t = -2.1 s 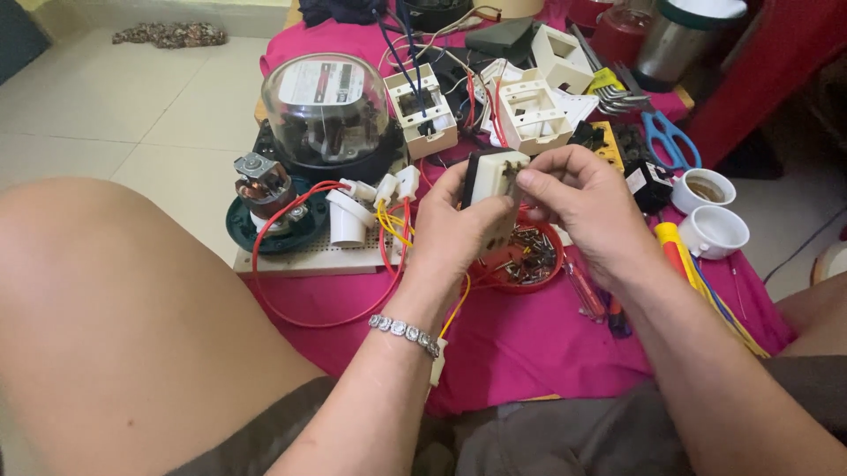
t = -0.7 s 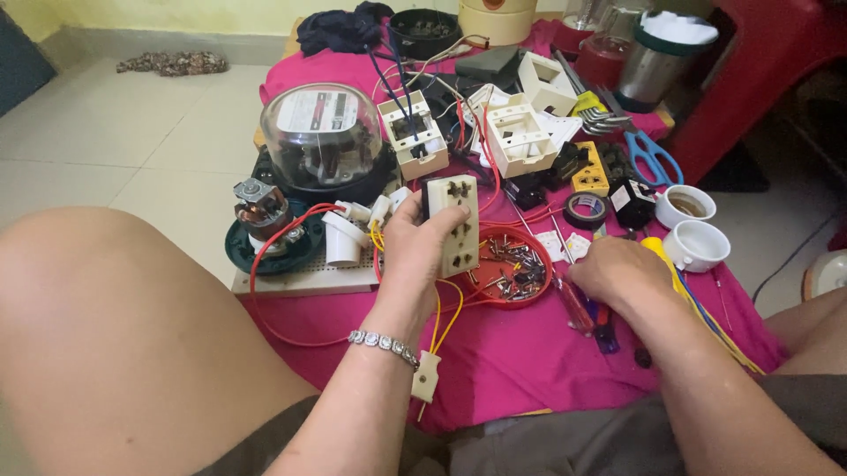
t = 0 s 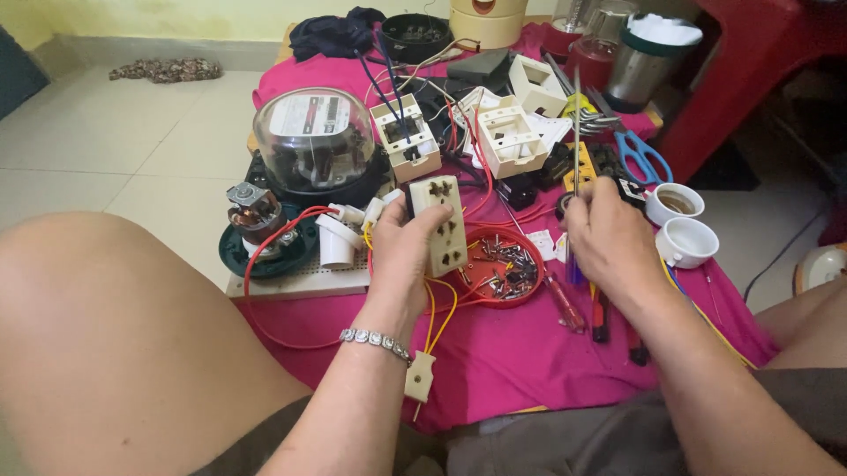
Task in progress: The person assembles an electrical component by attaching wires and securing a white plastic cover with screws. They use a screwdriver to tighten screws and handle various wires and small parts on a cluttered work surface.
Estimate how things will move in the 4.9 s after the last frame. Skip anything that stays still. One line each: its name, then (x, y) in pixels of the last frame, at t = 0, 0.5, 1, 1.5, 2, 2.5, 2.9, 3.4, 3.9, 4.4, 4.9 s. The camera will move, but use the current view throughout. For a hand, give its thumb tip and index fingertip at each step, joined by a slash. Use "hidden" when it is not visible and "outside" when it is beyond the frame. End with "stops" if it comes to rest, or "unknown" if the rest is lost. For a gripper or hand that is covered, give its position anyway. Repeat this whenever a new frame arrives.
white power socket block with black base: (438, 225) (420, 202) (419, 193) (418, 194) (419, 193) (425, 196) (426, 204) (426, 202) (420, 200) stops
blue-handled screwdriver: (577, 192) (556, 207) (600, 241) (572, 242) (568, 234) (604, 233) (573, 261) (576, 237) stops
red-handled screwdriver: (540, 262) (540, 262) (540, 262) (540, 262) (540, 262) (540, 262) (540, 262) (561, 269) (557, 254) (561, 253) (567, 249)
left hand: (449, 208)/(425, 193) (425, 186)/(399, 172) (421, 190)/(405, 164) (421, 189)/(405, 164) (422, 190)/(406, 165) (435, 188)/(408, 167) (437, 192)/(410, 174) (434, 193)/(408, 172) (419, 195)/(406, 173) stops
right hand: (575, 204)/(580, 206) (560, 267)/(547, 225) (582, 288)/(551, 238) (570, 288)/(539, 249) (569, 286)/(537, 247) (596, 264)/(594, 245) (569, 275)/(575, 244) (571, 280)/(562, 266) (559, 298)/(544, 260) (566, 297)/(550, 263) (573, 295)/(556, 263)

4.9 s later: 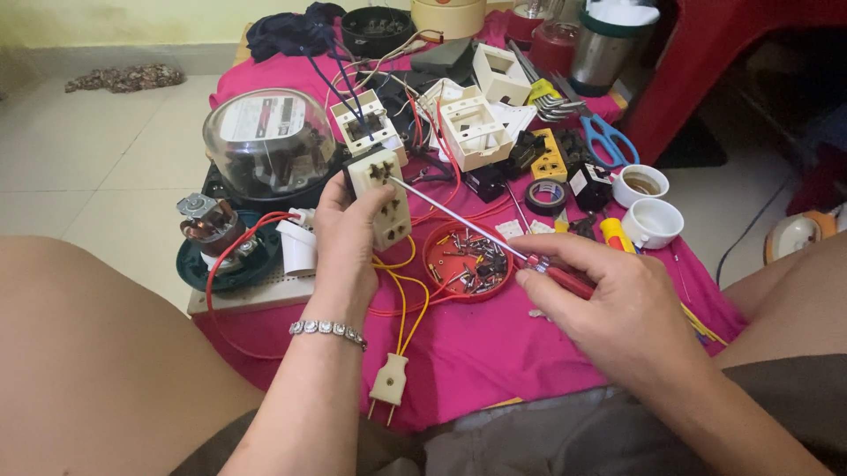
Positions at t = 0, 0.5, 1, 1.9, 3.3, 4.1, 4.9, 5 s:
red-handled screwdriver: (495, 241) (501, 238) (503, 250) (501, 259) stops
right hand: (532, 285)/(516, 253) (537, 282)/(520, 254) (528, 279)/(524, 273) (524, 287)/(520, 276) (535, 269)/(519, 269) (538, 265)/(518, 277) (519, 287)/(507, 284) (523, 284)/(508, 276)

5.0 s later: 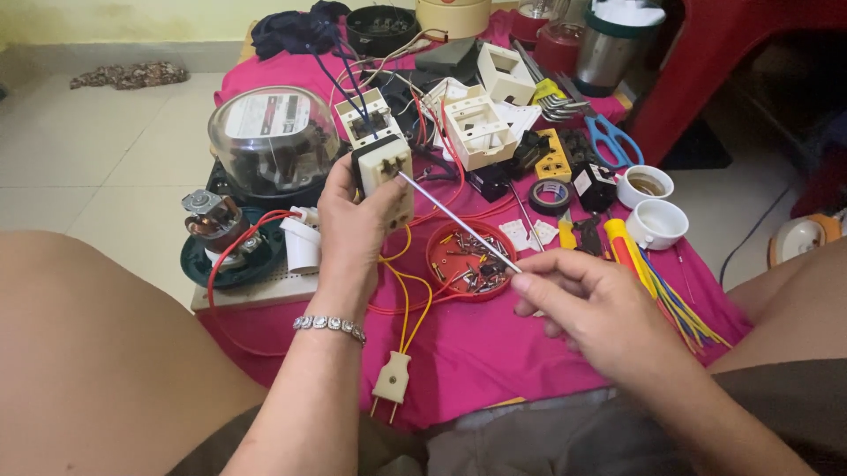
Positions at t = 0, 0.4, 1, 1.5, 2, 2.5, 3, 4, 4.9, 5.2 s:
white power socket block with black base: (385, 181) (389, 180) (390, 180) (388, 179) (387, 177) (390, 176) (392, 177) (433, 191) (420, 189) (388, 219)
red-handled screwdriver: (504, 260) (505, 265) (503, 267) (501, 267) (502, 269) (508, 275) (517, 275) (496, 180) (527, 185) (548, 203)
left hand: (397, 184)/(380, 153) (399, 185)/(382, 157) (398, 188)/(384, 157) (398, 186)/(381, 154) (398, 186)/(383, 153) (400, 188)/(385, 155) (402, 188)/(387, 157) (448, 207)/(430, 174) (435, 199)/(407, 172) (385, 190)/(363, 193)
right hand: (527, 286)/(511, 277) (531, 283)/(516, 269) (530, 282)/(512, 277) (523, 287)/(510, 289) (533, 275)/(511, 287) (532, 275)/(502, 292) (549, 265)/(510, 287) (463, 183)/(467, 203) (489, 203)/(498, 204) (530, 233)/(533, 231)

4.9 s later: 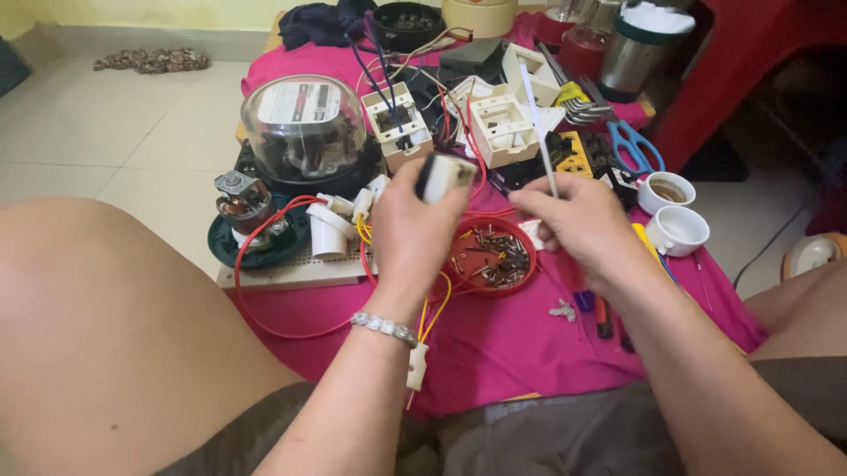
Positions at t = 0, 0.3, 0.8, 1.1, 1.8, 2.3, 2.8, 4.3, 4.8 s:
white power socket block with black base: (447, 181) (411, 211) (412, 212) (415, 215) (434, 222) (453, 220) (456, 219) (469, 206) (422, 177)
red-handled screwdriver: (552, 182) (568, 204) (541, 227) (512, 238) (553, 201) (549, 176) (539, 171) (535, 174) (539, 204)
left hand: (462, 192)/(434, 164) (411, 182)/(386, 185) (410, 182)/(389, 184) (415, 185)/(393, 188) (443, 193)/(419, 191) (472, 201)/(444, 187) (477, 202)/(448, 185) (487, 210)/(462, 186) (446, 182)/(418, 156)
right hand: (514, 199)/(521, 201) (549, 232)/(552, 230) (524, 253)/(526, 242) (498, 252)/(493, 247) (536, 194)/(521, 181) (505, 185)/(501, 172) (486, 195)/(489, 185) (483, 190)/(491, 169) (538, 236)/(524, 204)

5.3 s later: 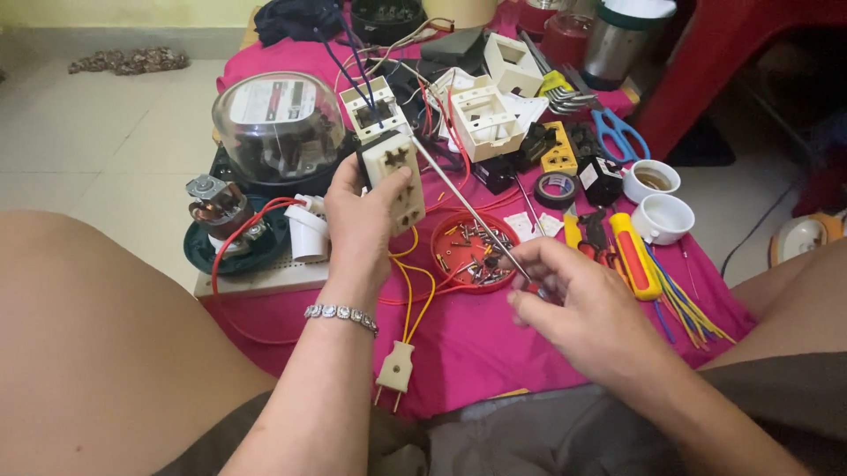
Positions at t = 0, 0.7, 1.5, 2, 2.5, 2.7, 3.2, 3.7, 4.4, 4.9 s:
white power socket block with black base: (393, 180) (389, 176) (398, 170) (399, 169) (399, 167) (401, 168) (401, 167) (402, 166) (389, 169) (411, 165)
red-handled screwdriver: (503, 247) (499, 240) (517, 254) (519, 259) (513, 262) (515, 264) (513, 265) (514, 261) (548, 225) (472, 195)
left hand: (412, 173)/(382, 150) (400, 172)/(382, 149) (411, 181)/(399, 157) (411, 183)/(397, 150) (411, 178)/(396, 144) (411, 178)/(395, 143) (412, 178)/(396, 144) (412, 178)/(398, 146) (378, 158)/(368, 149) (387, 141)/(370, 151)
right hand: (525, 306)/(504, 264) (512, 280)/(503, 247) (557, 258)/(530, 256) (554, 259)/(515, 272) (547, 259)/(512, 272) (546, 255)/(524, 289) (544, 262)/(499, 272) (532, 271)/(501, 263) (540, 237)/(529, 237) (444, 198)/(458, 202)

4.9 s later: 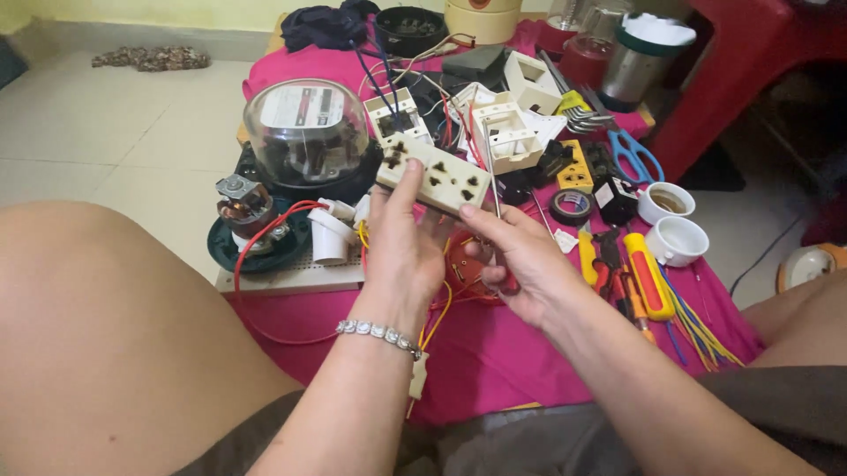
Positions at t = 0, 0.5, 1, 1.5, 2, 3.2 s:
white power socket block with black base: (434, 176) (501, 206) (452, 187) (429, 195) (422, 202) (438, 208)
red-handled screwdriver: (498, 209) (563, 201) (554, 197) (563, 244) (545, 227) (545, 227)
left hand: (414, 152)/(393, 161) (487, 177)/(452, 160) (463, 209)/(436, 174) (444, 183)/(413, 173) (429, 184)/(401, 179) (451, 193)/(422, 178)
right hand: (466, 210)/(478, 214) (538, 189)/(535, 178) (527, 201)/(524, 189) (556, 268)/(563, 259) (520, 269)/(507, 263) (487, 253)/(491, 255)

